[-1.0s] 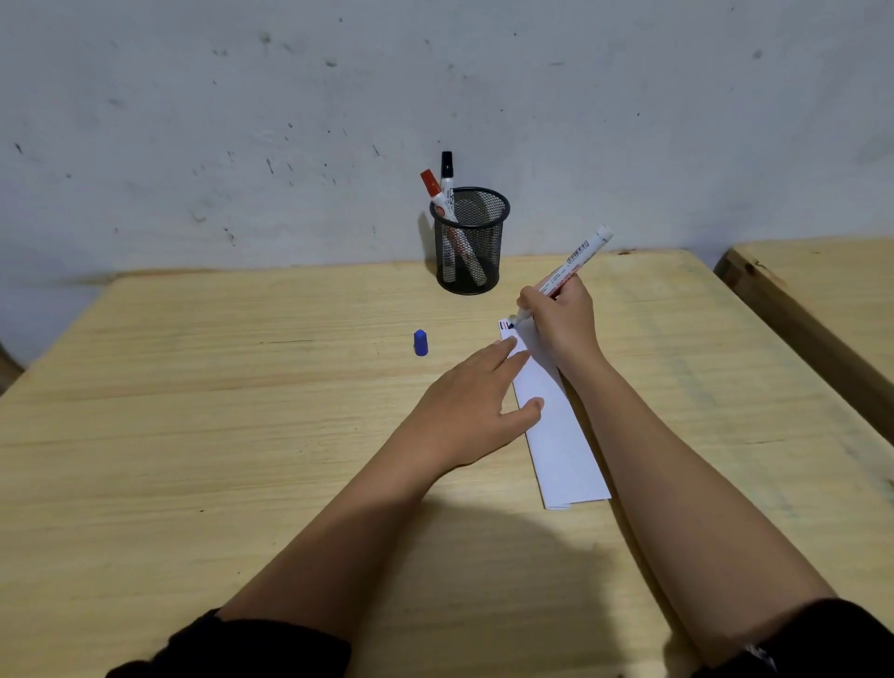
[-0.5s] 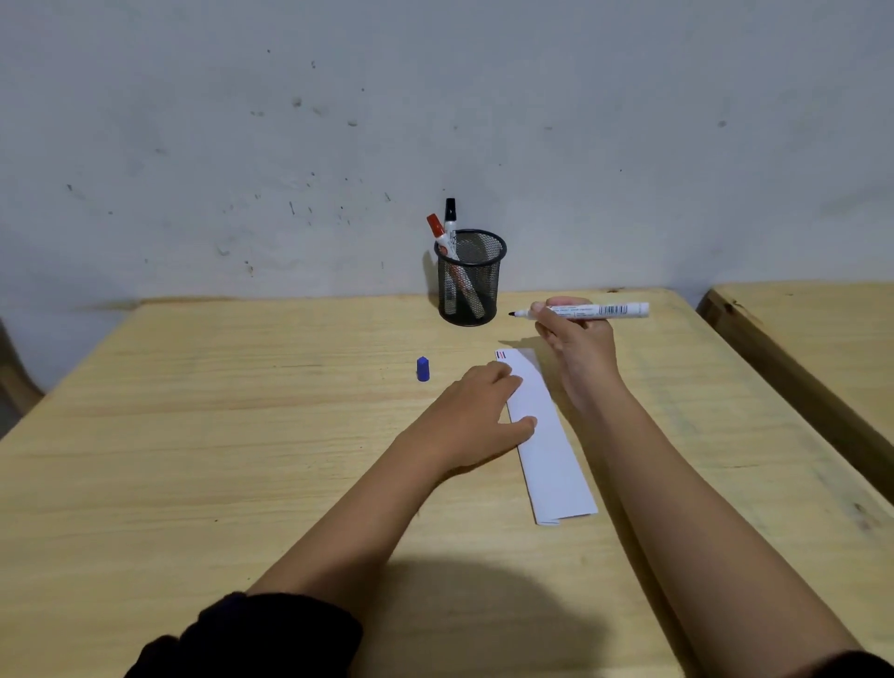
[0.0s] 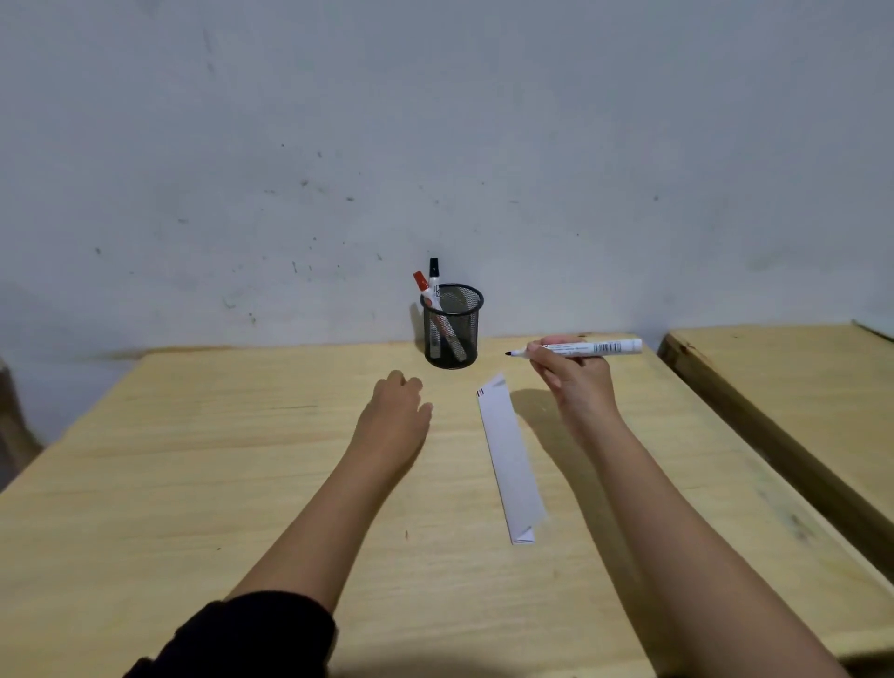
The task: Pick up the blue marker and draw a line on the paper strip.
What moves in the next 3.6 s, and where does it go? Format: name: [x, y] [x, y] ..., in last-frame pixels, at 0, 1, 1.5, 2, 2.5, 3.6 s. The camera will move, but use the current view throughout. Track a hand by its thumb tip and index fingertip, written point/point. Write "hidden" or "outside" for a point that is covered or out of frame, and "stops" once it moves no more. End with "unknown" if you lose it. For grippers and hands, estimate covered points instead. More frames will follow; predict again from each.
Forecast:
white-barreled blue marker: [578, 348] [558, 340] [558, 338] [537, 327] [528, 333] [499, 265]
blue marker cap: [434, 390] [488, 350] [492, 344] [468, 323] [469, 315] [500, 212]
left hand: [428, 397]/[418, 390] [484, 342]/[487, 339] [487, 335]/[492, 334] [459, 299]/[462, 303] [462, 296]/[466, 304] [453, 327]/[442, 312]
right hand: [530, 349]/[542, 344] [503, 345]/[514, 337] [516, 336]/[522, 331] [537, 328]/[540, 325] [523, 344]/[531, 328] [485, 269]/[490, 252]

